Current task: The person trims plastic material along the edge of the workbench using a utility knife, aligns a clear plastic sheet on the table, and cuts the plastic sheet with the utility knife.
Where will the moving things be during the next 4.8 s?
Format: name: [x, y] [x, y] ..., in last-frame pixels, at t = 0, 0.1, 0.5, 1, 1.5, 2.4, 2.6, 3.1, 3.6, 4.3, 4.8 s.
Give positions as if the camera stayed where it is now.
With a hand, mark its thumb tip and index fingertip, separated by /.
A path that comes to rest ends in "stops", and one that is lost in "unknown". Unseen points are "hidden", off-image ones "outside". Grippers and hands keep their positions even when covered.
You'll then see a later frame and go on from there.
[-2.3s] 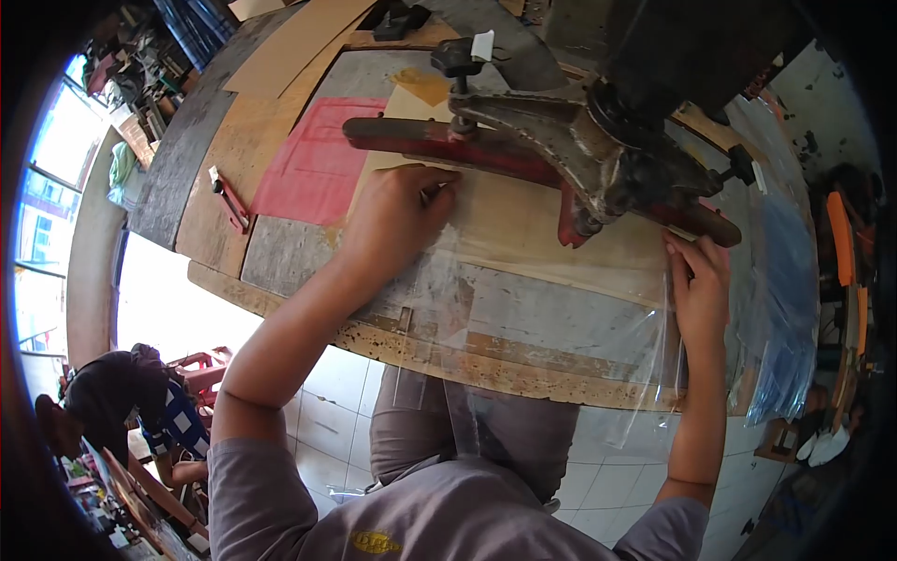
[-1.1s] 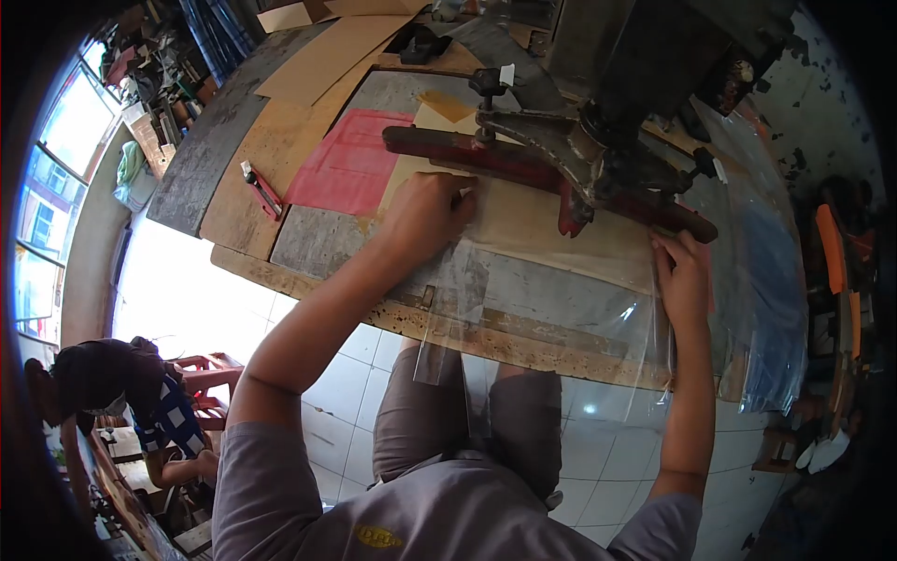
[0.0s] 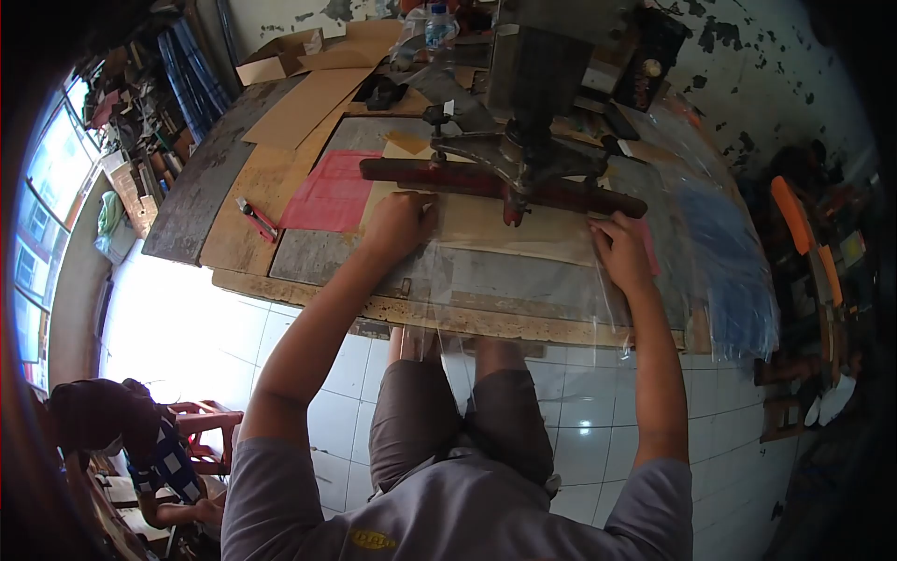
left hand: [434, 212]/[435, 199] [433, 214]/[433, 203] [396, 267]/[402, 252] [378, 320]/[365, 289] [382, 322]/[363, 293] stops
right hand: [597, 231]/[593, 223] [600, 235]/[596, 226] [638, 293]/[637, 279] [645, 348]/[657, 318] [635, 352]/[658, 327] stops

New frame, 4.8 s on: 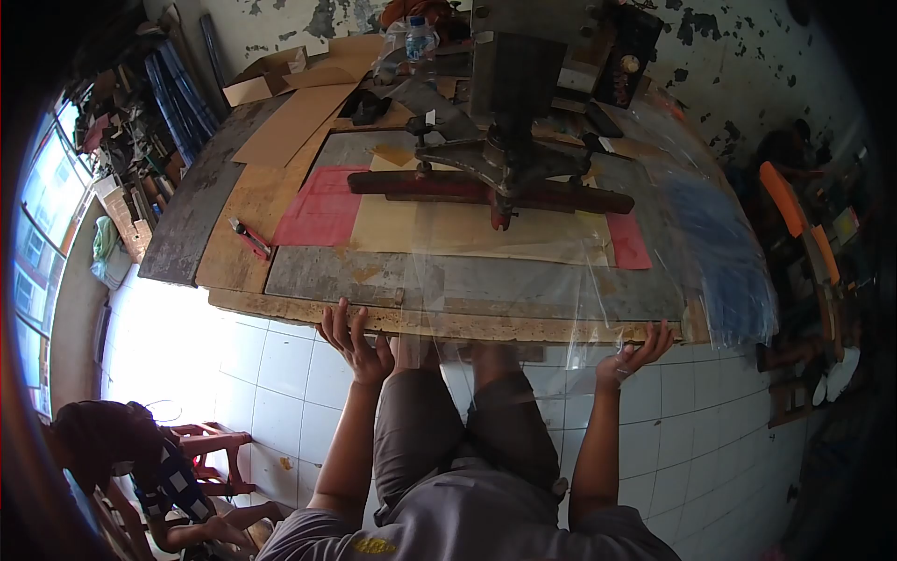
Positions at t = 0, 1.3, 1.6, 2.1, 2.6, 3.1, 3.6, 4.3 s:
clear plastic sheet: [510, 290] [510, 290] [513, 291] [514, 310] [523, 310] [501, 317] [496, 314] [493, 314]
left hand: [377, 333]/[359, 309] [379, 335]/[361, 309] [378, 338]/[361, 310] [354, 340]/[349, 310] [442, 286]/[440, 250] [414, 266]/[417, 269] [412, 266]/[418, 266] [407, 264]/[410, 252]
right hand: [632, 347]/[652, 323] [663, 317]/[663, 306] [604, 245]/[607, 236] [610, 251]/[606, 258] [651, 283]/[640, 281] [614, 277]/[608, 274] stops

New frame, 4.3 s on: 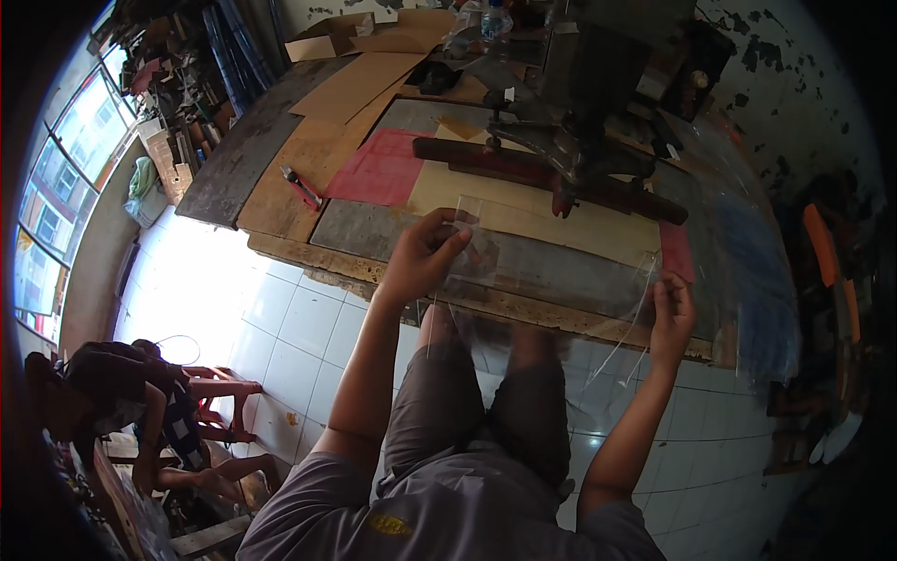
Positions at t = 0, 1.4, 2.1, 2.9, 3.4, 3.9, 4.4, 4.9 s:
clear plastic sheet: [541, 299] [542, 299] [527, 324] [516, 336] [504, 371] stops
left hand: [467, 234]/[469, 223] [467, 234]/[472, 226] [534, 321]/[548, 293] [540, 325]/[544, 280] [522, 371]/[522, 324] [531, 370]/[540, 325] [532, 370]/[540, 326] [520, 366]/[523, 316]
right hand: [660, 284]/[659, 274] [649, 295]/[661, 266] [622, 308]/[628, 290] [598, 324]/[599, 299] [572, 360]/[576, 329] [564, 361]/[571, 331] [548, 360]/[558, 323] [545, 371]/[561, 327]

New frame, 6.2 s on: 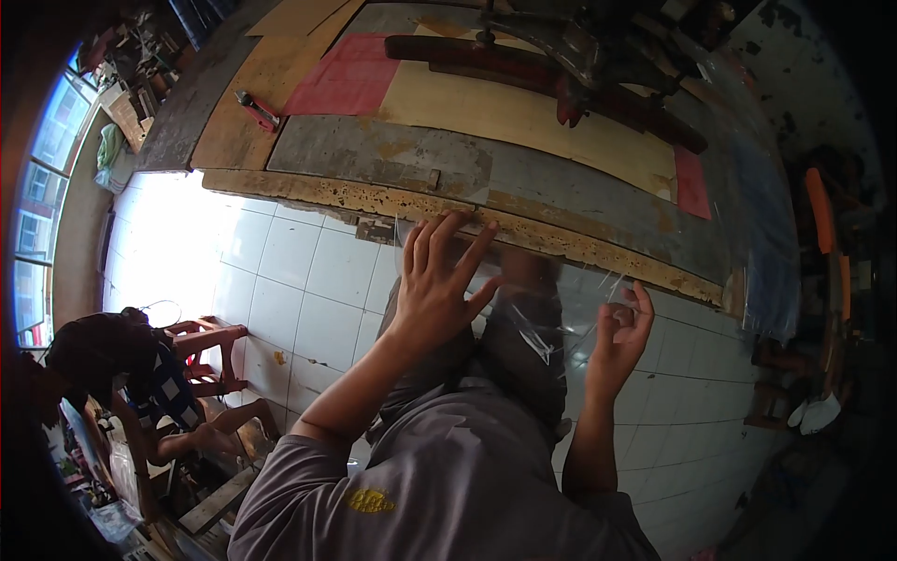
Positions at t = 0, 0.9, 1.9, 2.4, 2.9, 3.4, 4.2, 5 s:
clear plastic sheet: [502, 316] [341, 371] [526, 335] [515, 317] [519, 320] [523, 324] [522, 314] [515, 315]
left hand: [493, 277]/[494, 223] [272, 476]/[278, 448] [447, 249]/[455, 219] [451, 273]/[483, 219] [462, 279]/[489, 229] [507, 247]/[511, 228] [481, 234]/[502, 218] [495, 291]/[534, 238]
right hand: [604, 306]/[630, 285] [400, 510]/[346, 485] [621, 266]/[626, 253] [622, 274]/[611, 262] [626, 276]/[614, 258] [638, 268]/[629, 258] [632, 274]/[621, 253] [577, 294]/[594, 250]

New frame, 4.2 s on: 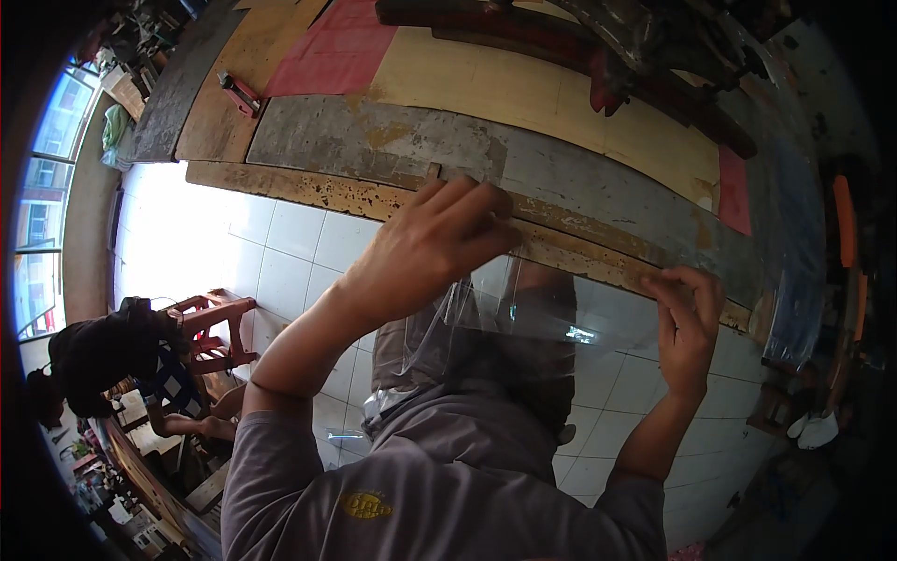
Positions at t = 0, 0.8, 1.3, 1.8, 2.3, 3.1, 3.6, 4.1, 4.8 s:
clear plastic sheet: [530, 344] [523, 340] [532, 338] [529, 339] [482, 342] [478, 339] [498, 332] [496, 326] [489, 321]
red utility knife: [240, 95] [240, 95] [240, 95] [240, 95] [240, 95] [338, 83] [597, 280] [566, 251] [567, 253]
left hand: [488, 249]/[515, 231] [502, 308]/[552, 254] [529, 315]/[560, 252] [523, 304]/[559, 254] [527, 312]/[542, 262] [526, 319]/[529, 253] [527, 308]/[535, 251] [511, 314]/[534, 254] [486, 307]/[532, 254]
right hand: [661, 298]/[653, 276] [597, 318]/[622, 271] [561, 318]/[593, 272] [618, 320]/[647, 283] [328, 182]/[325, 131] [351, 117]/[353, 75] [601, 297]/[591, 250] [595, 277]/[560, 226] [596, 276]/[559, 229]

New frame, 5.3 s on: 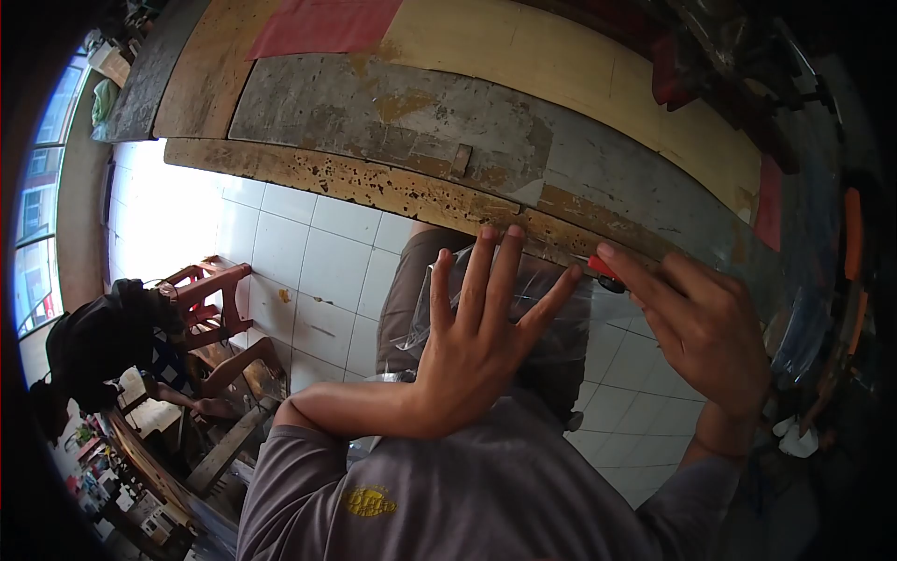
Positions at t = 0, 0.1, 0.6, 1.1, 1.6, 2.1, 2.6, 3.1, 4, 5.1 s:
clear plastic sheet: [519, 334] [518, 332] [519, 331] [523, 331] [526, 332] [528, 333] [526, 334] [542, 336] [539, 337] [535, 333]
red utility knife: [611, 272] [614, 272] [629, 275] [639, 280] [652, 290] [660, 298] [707, 286] [628, 348] [685, 312] [662, 287]
left hand: [512, 314]/[574, 262] [510, 313]/[575, 262] [516, 317]/[574, 265] [508, 312]/[575, 264] [511, 311]/[575, 262] [512, 317]/[574, 264] [521, 327]/[571, 266] [543, 342]/[565, 262] [555, 347]/[605, 275] [549, 340]/[606, 270]
right hand: [647, 299]/[608, 247] [649, 300]/[609, 249] [662, 304]/[632, 253] [669, 307]/[643, 257] [677, 318]/[654, 264] [678, 330]/[665, 275] [694, 325]/[709, 271] [625, 331]/[641, 335] [670, 325]/[683, 269] [665, 314]/[667, 268]

